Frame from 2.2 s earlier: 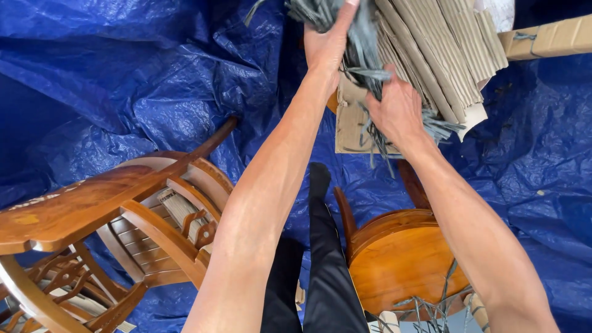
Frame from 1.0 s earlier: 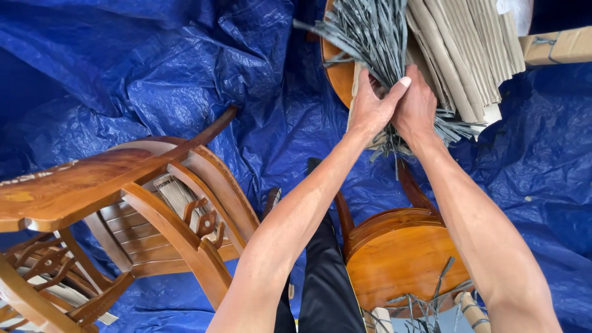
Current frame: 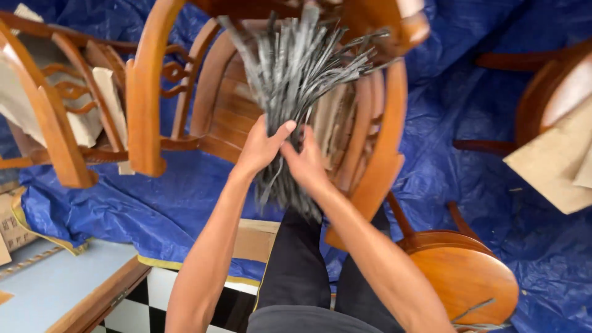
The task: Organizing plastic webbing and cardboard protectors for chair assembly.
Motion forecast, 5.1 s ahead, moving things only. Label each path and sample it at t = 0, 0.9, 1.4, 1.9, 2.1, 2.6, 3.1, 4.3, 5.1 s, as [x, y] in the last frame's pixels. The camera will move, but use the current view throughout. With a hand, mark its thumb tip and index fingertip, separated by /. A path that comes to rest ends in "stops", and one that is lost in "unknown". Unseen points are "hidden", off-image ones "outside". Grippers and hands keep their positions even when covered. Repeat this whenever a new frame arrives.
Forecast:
large bundle of gray plastic strips: [287, 106] [265, 110] [279, 110] [319, 111] [342, 120] [458, 224] outside outside outside
small bundle of gray plastic strips: hidden hidden hidden [262, 105] [267, 105] [261, 104] [260, 100] [268, 117] [268, 117]
left hand: [292, 124]/[290, 117] [257, 116]/[259, 112] [262, 115]/[266, 112] [263, 112]/[266, 109] [264, 114]/[265, 110] [260, 113]/[253, 105] [277, 134]/[250, 116] [320, 208]/[305, 197] [311, 228]/[309, 223]
right hand: [283, 143]/[292, 127] [256, 123]/[263, 118] [272, 119]/[295, 119] [288, 122]/[289, 124] [310, 133]/[312, 135] [474, 205]/[476, 201] outside [591, 160]/outside [404, 170]/[399, 162]

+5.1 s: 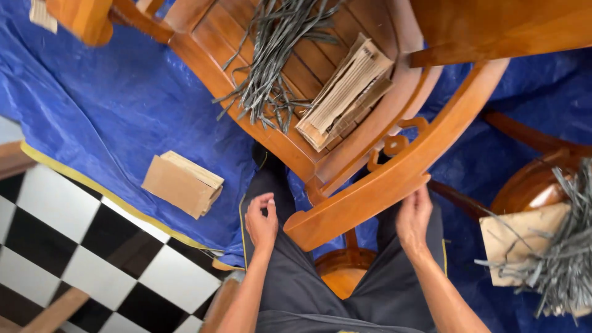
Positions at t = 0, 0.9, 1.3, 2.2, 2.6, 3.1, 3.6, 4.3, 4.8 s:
carved wooden armchair: [301, 69] [301, 69] [301, 69] [301, 69] [307, 65] [306, 74] [299, 101] [300, 87] [300, 87]
left hand: [270, 201]/[270, 195] outside outside outside [359, 253]/[331, 241] [340, 241]/[321, 220] [323, 258]/[310, 237] [322, 130]/[323, 127] [324, 126]/[321, 119]
right hand: [410, 185]/[407, 173] [412, 165]/[431, 147] [411, 172]/[428, 153] [412, 185]/[428, 167] [487, 94]/[546, 72] [532, 58]/[551, 38] [499, 123]/[525, 109] [373, 172]/[370, 169] [378, 168]/[376, 166]

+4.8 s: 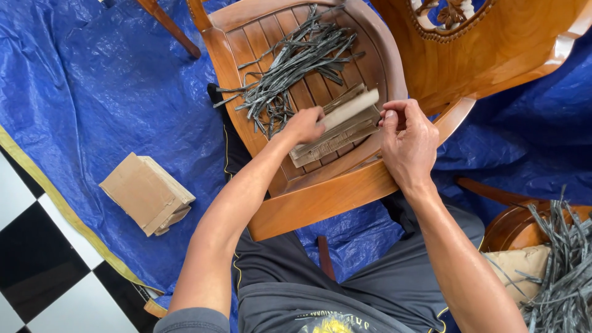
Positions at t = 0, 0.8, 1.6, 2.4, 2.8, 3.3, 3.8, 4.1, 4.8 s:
long pale cardboard sheet: [340, 120] [340, 120] [344, 70] [400, 180] [415, 165] [412, 165] [323, 209] [314, 214] [305, 215]
small corrugated cardboard strip: [342, 111] [314, 72] hidden [306, 86] stops
left hand: [323, 128]/[320, 123] [312, 98]/[305, 82] [317, 84]/[320, 80] [365, 191]/[366, 163] [378, 205]/[375, 172] [362, 218]/[367, 169] [278, 251]/[277, 203] [283, 246]/[273, 194] [267, 250]/[240, 202]
right hand: [389, 109]/[387, 108] [388, 109]/[387, 110] [416, 113]/[416, 106] [433, 167]/[424, 167] [456, 144]/[444, 147] [451, 159]/[455, 153] [358, 215]/[393, 195] [317, 231]/[336, 182] [312, 233]/[308, 185]

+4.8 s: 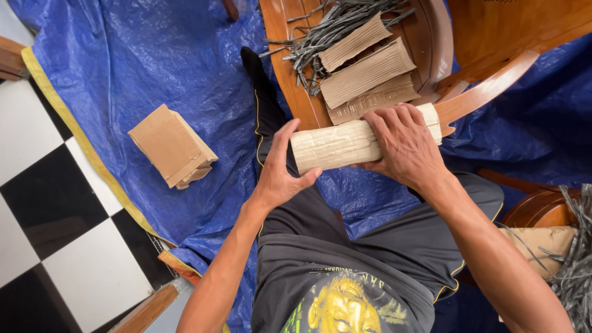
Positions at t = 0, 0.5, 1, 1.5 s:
left hand: [321, 172]/[300, 123] [378, 175]/[360, 114] [378, 159]/[355, 111] [377, 155]/[354, 108]
right hand: [361, 167]/[370, 113] [383, 165]/[389, 114] [362, 55]/[359, 45] [367, 34]/[361, 29]

